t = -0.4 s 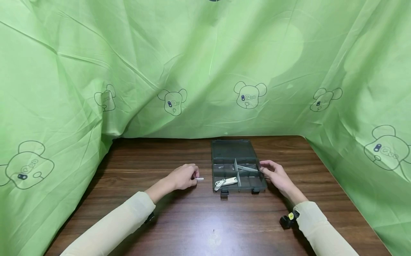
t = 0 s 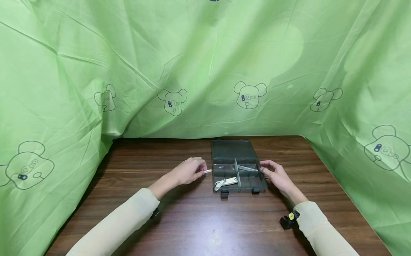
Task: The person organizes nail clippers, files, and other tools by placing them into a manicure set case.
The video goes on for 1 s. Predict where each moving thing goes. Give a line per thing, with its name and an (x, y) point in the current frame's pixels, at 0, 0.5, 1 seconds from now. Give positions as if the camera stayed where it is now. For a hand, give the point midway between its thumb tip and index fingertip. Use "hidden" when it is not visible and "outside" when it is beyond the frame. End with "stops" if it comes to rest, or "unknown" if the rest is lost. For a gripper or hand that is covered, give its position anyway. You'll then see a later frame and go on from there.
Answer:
white-handled nail file: (205, 172) (230, 166) (251, 170)
left hand: (204, 173) (229, 167) (251, 171)

